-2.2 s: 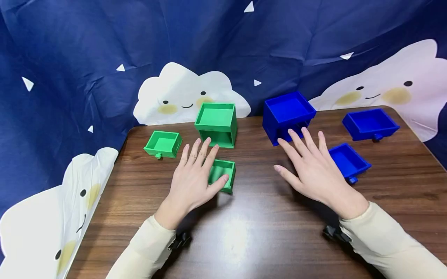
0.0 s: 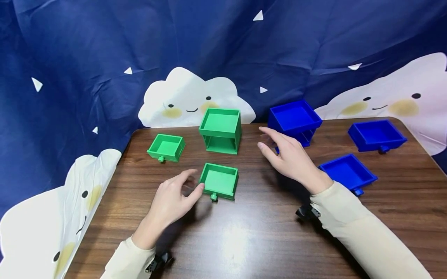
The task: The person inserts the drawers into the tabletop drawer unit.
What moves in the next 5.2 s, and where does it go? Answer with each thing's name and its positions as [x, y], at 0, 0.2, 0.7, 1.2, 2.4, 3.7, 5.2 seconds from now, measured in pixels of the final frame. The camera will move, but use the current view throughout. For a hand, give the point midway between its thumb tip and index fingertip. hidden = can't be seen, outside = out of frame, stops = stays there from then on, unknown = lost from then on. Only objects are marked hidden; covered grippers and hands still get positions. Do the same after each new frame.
green plastic drawer: [219, 181] [219, 181] [219, 181] [219, 181] [218, 180] [217, 179] [215, 163]
left hand: [205, 179] [204, 182] [205, 188] [204, 190] [219, 200] [219, 195] [220, 177]
right hand: [265, 137] [261, 134] [253, 129] [246, 124] [239, 119] stops

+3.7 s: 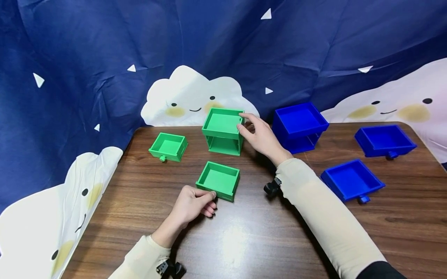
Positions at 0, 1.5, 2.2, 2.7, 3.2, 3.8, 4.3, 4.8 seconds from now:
green plastic drawer: [219, 181] [217, 164] [219, 158] [220, 157] [221, 154] [222, 152] [222, 151] [223, 148]
left hand: [221, 197] [222, 179] [226, 173] [226, 171] [227, 168] [229, 163] [230, 160] [230, 154]

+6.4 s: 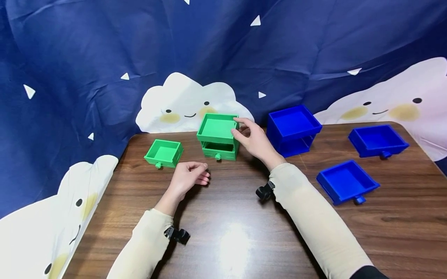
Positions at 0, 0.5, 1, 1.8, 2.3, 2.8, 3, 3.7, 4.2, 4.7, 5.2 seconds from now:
left hand: [213, 167] [199, 169] [186, 170] [167, 167] [162, 165] [164, 163] [165, 163] [166, 165] stops

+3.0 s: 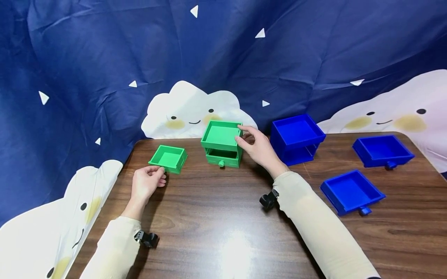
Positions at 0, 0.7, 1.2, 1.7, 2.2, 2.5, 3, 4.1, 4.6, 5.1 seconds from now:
green plastic drawer: [168, 159] [168, 159] [168, 159] [168, 161] [170, 163] [172, 164] [175, 163] [187, 165] [194, 165] [200, 166]
left hand: [169, 168] [170, 171] [171, 171] [171, 171] [172, 173] [173, 174] [177, 175] [190, 178] [196, 178] [202, 179]

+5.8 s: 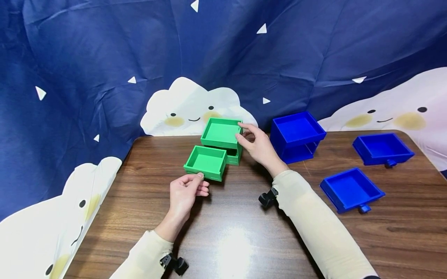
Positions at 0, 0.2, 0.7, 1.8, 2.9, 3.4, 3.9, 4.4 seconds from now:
green plastic drawer: [206, 163] [207, 162] [211, 162] [215, 162] [216, 160] [217, 157] [219, 154] [219, 152]
left hand: [209, 176] [210, 176] [215, 175] [220, 175] [222, 172] [224, 166] [226, 161] [227, 157]

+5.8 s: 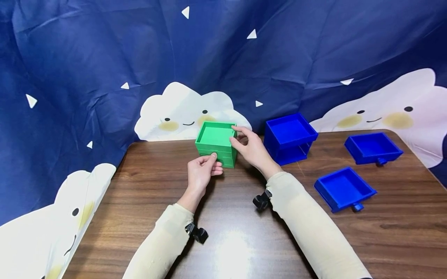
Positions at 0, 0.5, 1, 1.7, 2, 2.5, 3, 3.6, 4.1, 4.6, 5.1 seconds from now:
left hand: [223, 156] [222, 156] [222, 156] [221, 160] [222, 165] [230, 168] [239, 168] [255, 165] [264, 160] [266, 153] [271, 147]
right hand: [236, 132] [236, 133] [236, 132] [240, 135] [245, 142] [256, 148] [264, 150] [277, 152] [287, 156] [299, 160] [313, 166]

